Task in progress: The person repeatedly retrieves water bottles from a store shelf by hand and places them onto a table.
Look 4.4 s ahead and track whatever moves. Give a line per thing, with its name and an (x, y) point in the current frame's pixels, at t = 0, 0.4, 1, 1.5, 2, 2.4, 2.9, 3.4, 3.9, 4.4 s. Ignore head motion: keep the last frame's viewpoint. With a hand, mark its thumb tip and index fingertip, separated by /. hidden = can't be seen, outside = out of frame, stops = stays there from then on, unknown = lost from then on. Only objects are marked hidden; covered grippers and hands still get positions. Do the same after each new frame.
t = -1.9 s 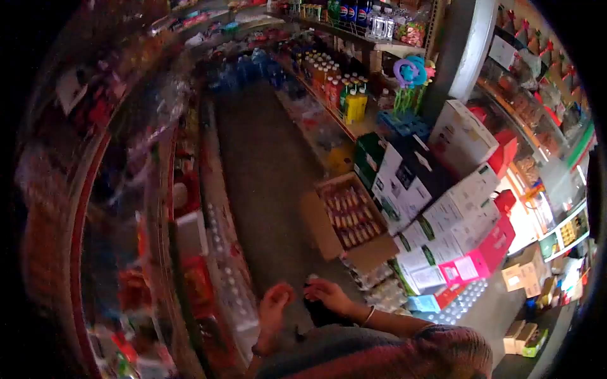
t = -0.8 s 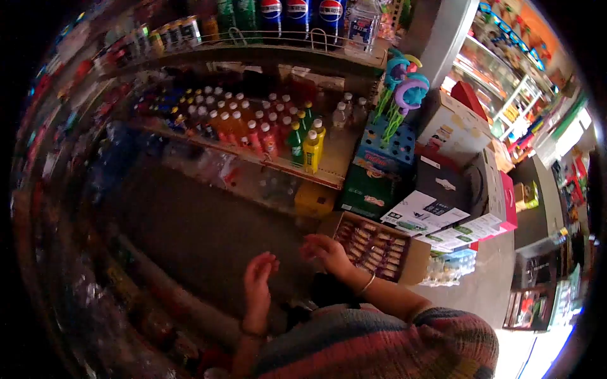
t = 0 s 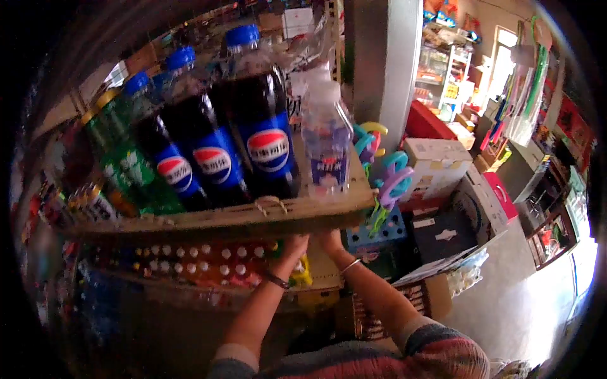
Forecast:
clear water bottle with white cap and red label: hidden hidden hidden (363, 316) (450, 375) (489, 366) (531, 308) (548, 280) (562, 255) (574, 237)
left hand: (306, 234)/(301, 225) (296, 222)/(295, 216) (313, 228)/(317, 223) (364, 313)/(377, 295) outside/(456, 370) (493, 374)/(498, 359) (539, 312)/(539, 302) (554, 282)/(554, 273) (567, 255)/(566, 249) (578, 236)/(578, 230)
right hand: (313, 225)/(315, 215) (304, 223)/(307, 214) (317, 235)/(325, 223) (368, 313)/(379, 303) outside/(473, 374) (490, 378)/(499, 372) (532, 315)/(535, 311) (551, 282)/(552, 281) (564, 258)/(565, 256) (573, 236)/(576, 237)

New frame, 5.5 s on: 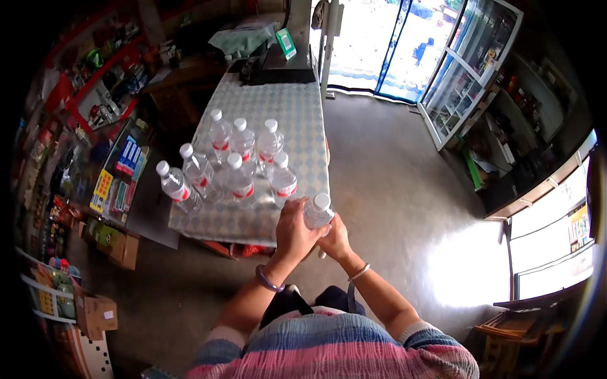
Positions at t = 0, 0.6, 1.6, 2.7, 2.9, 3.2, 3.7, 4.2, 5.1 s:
clear water bottle with white cap and red label: (318, 214) (318, 201) hidden hidden hidden hidden hidden hidden hidden
left hand: (326, 224)/(310, 198) (332, 212)/(306, 186) outside unknown
right hand: (310, 232)/(319, 211) (316, 219)/(321, 189) outside unknown

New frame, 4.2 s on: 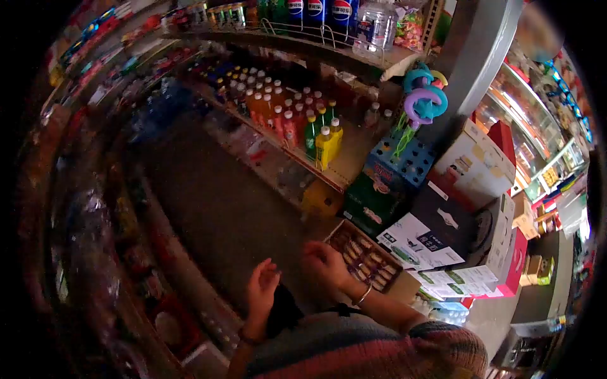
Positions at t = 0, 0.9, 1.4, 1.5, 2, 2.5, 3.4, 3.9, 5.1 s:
clear water bottle with white cap and red label: (384, 124) hidden hidden hidden hidden (364, 148) outside outside outside
left hand: (277, 275)/(269, 261) (336, 118)/(340, 109) (360, 118)/(365, 112) (360, 119)/(366, 113) (353, 123)/(362, 117) (341, 149)/(359, 150) outside outside unknown
right hand: (310, 258)/(308, 245) (356, 126)/(361, 118) (372, 128)/(376, 119) (373, 129)/(377, 120) (366, 133)/(372, 125) (338, 149)/(349, 141) outside outside outside

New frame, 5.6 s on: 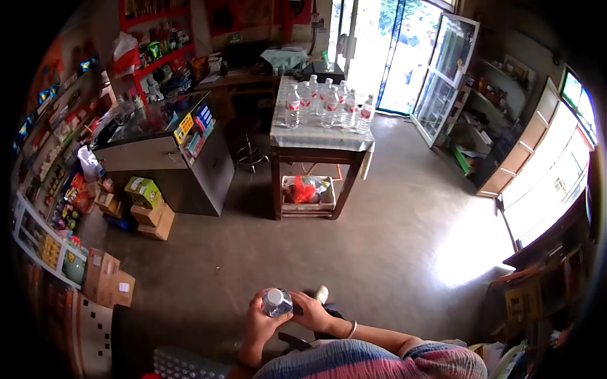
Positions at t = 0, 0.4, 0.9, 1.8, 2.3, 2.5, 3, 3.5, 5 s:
clear water bottle with white cap and red label: (278, 304) (258, 193) (260, 114) (289, 87) (288, 90) (288, 90) hidden hidden hidden
left hand: (290, 313)/(274, 293) (269, 195)/(257, 184) (265, 116)/(261, 109) (285, 90)/(295, 86) (269, 110)/(270, 110) (272, 143)/(274, 142) (356, 248)/(361, 251) (416, 357)/(416, 359) unknown
right hand: (289, 316)/(286, 293) (267, 207)/(267, 187) (263, 132)/(270, 114) (272, 105)/(286, 96) (263, 129)/(266, 129) (282, 151)/(285, 149) (359, 267)/(371, 266) unknown

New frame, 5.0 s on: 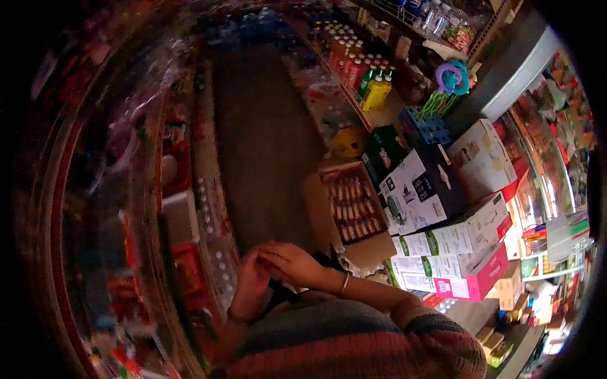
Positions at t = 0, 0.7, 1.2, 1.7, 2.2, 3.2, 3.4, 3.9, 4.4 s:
clear water bottle with white cap and red label: hidden (411, 60) hidden hidden hidden (369, 156) (359, 239) (390, 370) outside
left hand: (254, 252)/(266, 246) (320, 97)/(324, 99) (393, 75)/(398, 73) (406, 84)/(410, 82) (407, 84)/(411, 82) (331, 189)/(355, 195) (321, 244)/(340, 252) (353, 351)/(367, 356) outside
right hand: (272, 268)/(261, 254) (325, 100)/(325, 92) (404, 78)/(408, 76) (405, 91)/(409, 89) (404, 91)/(409, 88) (360, 175)/(381, 178) (345, 230)/(365, 257) (376, 353)/(378, 371) outside

